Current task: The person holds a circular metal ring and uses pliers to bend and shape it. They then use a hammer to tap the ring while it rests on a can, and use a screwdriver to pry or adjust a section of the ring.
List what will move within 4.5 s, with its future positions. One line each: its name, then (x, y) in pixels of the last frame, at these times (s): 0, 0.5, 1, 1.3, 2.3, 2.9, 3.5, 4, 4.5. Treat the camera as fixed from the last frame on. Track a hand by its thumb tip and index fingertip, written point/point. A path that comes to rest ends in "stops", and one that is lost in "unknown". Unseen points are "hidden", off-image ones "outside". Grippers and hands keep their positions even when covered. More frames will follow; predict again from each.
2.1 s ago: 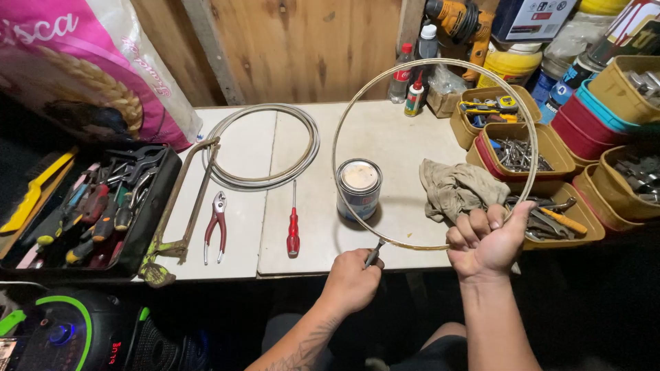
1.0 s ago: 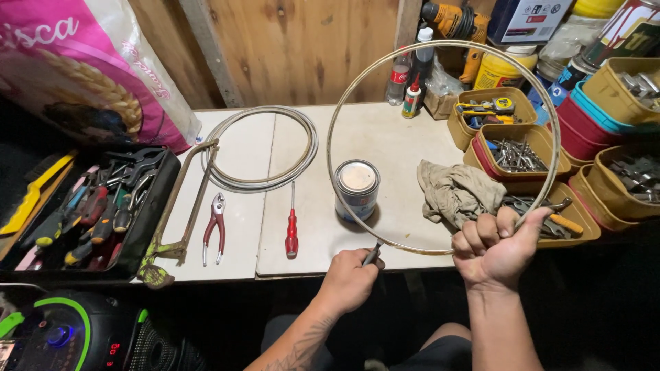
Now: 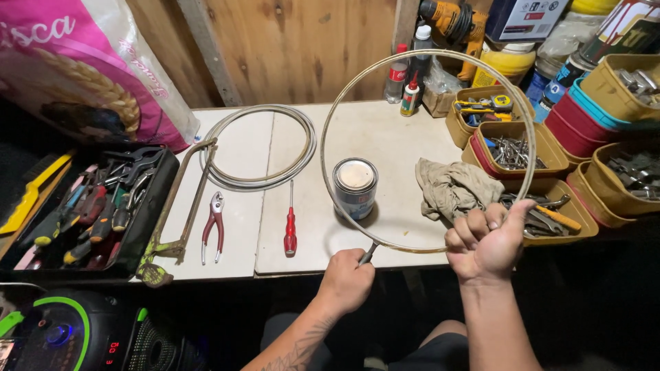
large metal ring: (428, 150) (421, 160) (436, 157) (432, 159) (441, 148) (437, 149) (447, 157) (446, 155) (446, 149)
left hand: (363, 267)/(355, 275) (363, 267)/(358, 275) (367, 267)/(380, 264) (369, 264)/(381, 262) (375, 260)/(381, 261) (363, 257)/(356, 265) (357, 263)/(370, 260) (368, 266)/(381, 262) (368, 266)/(380, 264)
right hand: (536, 200)/(495, 230) (519, 194)/(487, 221) (533, 200)/(494, 226) (530, 201)/(492, 226) (545, 207)/(500, 233) (537, 203)/(495, 228) (542, 208)/(501, 231) (546, 210)/(503, 234) (548, 213)/(501, 237)

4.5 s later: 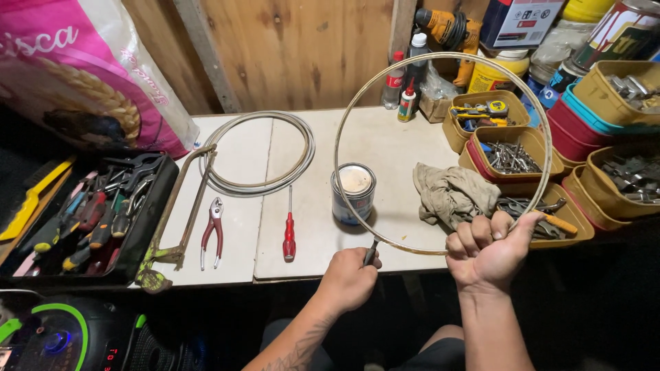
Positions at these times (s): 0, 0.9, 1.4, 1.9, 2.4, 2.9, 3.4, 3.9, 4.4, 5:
left hand: (367, 270)/(378, 268) (364, 267)/(379, 263) (366, 271)/(365, 276) (360, 269)/(357, 275) (358, 267)/(351, 273) (371, 261)/(363, 275) (357, 268)/(370, 266) (360, 268)/(369, 269) (356, 268)/(348, 273) (359, 271)/(372, 270)

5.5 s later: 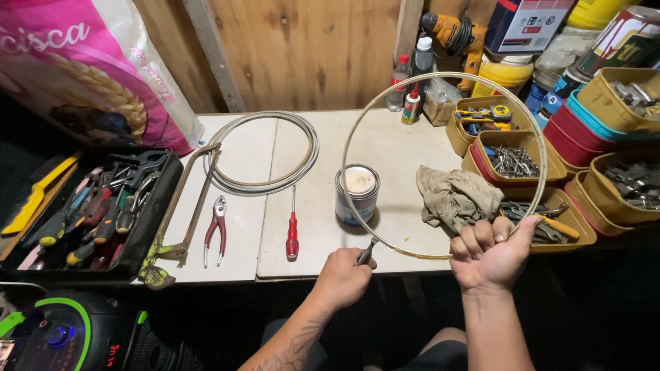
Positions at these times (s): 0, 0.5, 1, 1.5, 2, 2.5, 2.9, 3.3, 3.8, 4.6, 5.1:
left hand: (361, 270)/(374, 269) (368, 270)/(373, 271) (360, 269)/(373, 267) (362, 277)/(376, 269) (368, 266)/(364, 275) (370, 271)/(374, 274) (370, 268)/(367, 275) (366, 270)/(376, 271) (372, 265)/(367, 275) (366, 270)/(376, 269) (363, 270)/(360, 272)

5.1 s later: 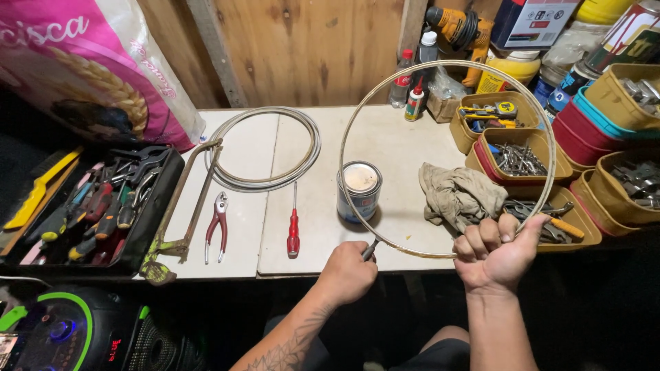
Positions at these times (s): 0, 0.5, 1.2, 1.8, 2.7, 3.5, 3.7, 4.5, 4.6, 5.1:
large metal ring: (448, 160) (445, 161) (456, 165) (455, 158) (454, 158) (445, 190) (413, 198) (355, 182) (354, 181) (356, 175)
dark metal end-cutting pliers: (368, 253) (369, 254) (381, 264) (380, 263) (372, 259) (335, 233) (303, 212) (228, 209) stops
left hand: (364, 268)/(362, 270) (366, 267)/(362, 271) (379, 282)/(393, 279) (379, 278)/(390, 276) (370, 272)/(361, 276) (348, 239)/(352, 244) (323, 209)/(323, 213) (261, 205)/(263, 206) (262, 206)/(261, 208) (262, 205)/(260, 223)
right hand: (547, 217)/(506, 243) (549, 214)/(508, 240) (562, 219)/(519, 244) (561, 218)/(515, 244) (553, 224)/(504, 249) (545, 223)/(509, 246) (521, 222)/(495, 248) (445, 254)/(432, 245) stops

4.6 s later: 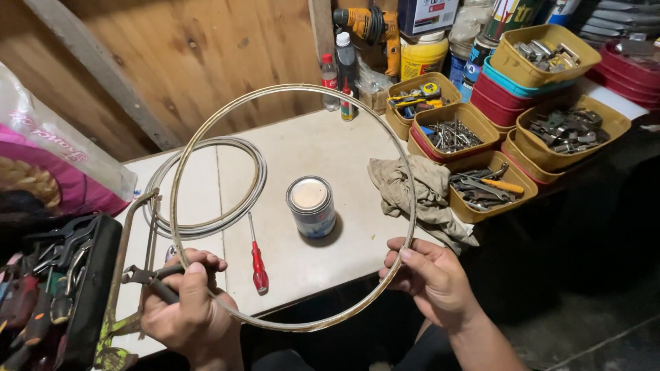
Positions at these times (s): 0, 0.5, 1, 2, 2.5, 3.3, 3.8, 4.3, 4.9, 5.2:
large metal ring: (294, 207) (294, 201) (292, 194) (292, 190) (292, 192) (293, 192) (296, 199) (295, 196) (302, 197) (322, 206)
dark metal end-cutting pliers: (155, 280) (154, 279) (145, 286) (133, 298) (135, 293) (123, 305) (126, 320) (122, 311) (122, 327) (143, 356)
left hand: (197, 266)/(197, 267) (197, 264)/(200, 284) (193, 268)/(194, 299) (189, 279)/(192, 301) (191, 278)/(191, 308) (179, 285)/(193, 308) (188, 291)/(196, 287) (183, 287)/(199, 315) (186, 296)/(202, 324) (207, 312)/(229, 326)
right hand: (404, 252)/(390, 245) (401, 255)/(389, 243) (425, 242)/(394, 243) (416, 250)/(397, 247) (416, 253)/(398, 248) (424, 266)/(406, 263) (417, 264)/(399, 256) (419, 270)/(401, 258) (416, 269)/(407, 259) (406, 265)/(399, 260)

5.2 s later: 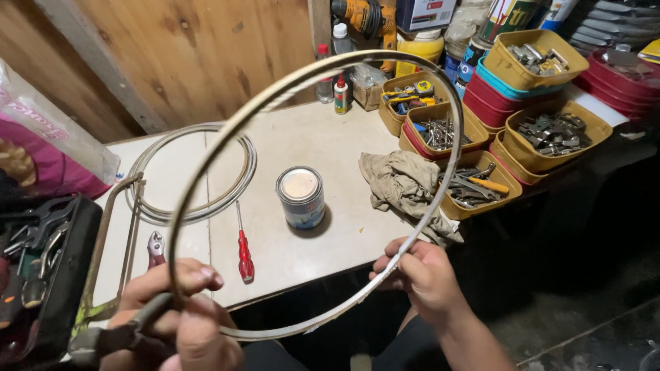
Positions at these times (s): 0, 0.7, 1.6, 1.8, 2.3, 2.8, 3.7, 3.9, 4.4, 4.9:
large metal ring: (316, 194) (355, 206) (339, 207) (351, 210) (388, 213) (363, 200) (268, 180) (270, 177) (247, 209) (291, 219)
dark metal end-cutting pliers: (128, 335) (242, 320) (233, 310) (260, 316) (321, 320) (285, 306) (100, 268) (103, 264) (139, 250) (173, 240)
left hand: (197, 293)/(218, 308) (288, 299)/(276, 333) (269, 285)/(262, 313) (288, 295)/(277, 320) (332, 298)/(321, 328) (304, 283)/(301, 310) (156, 261)/(153, 270) (160, 258)/(160, 247) (188, 241)/(184, 256) (197, 236)/(193, 238)
right hand: (395, 257)/(388, 253) (371, 245)/(364, 246) (377, 258)/(363, 265) (378, 258)/(372, 264) (372, 253)/(369, 262) (375, 246)/(366, 244) (390, 267)/(398, 248) (393, 268)/(410, 283) (372, 249)/(367, 238) (368, 240)/(356, 238)

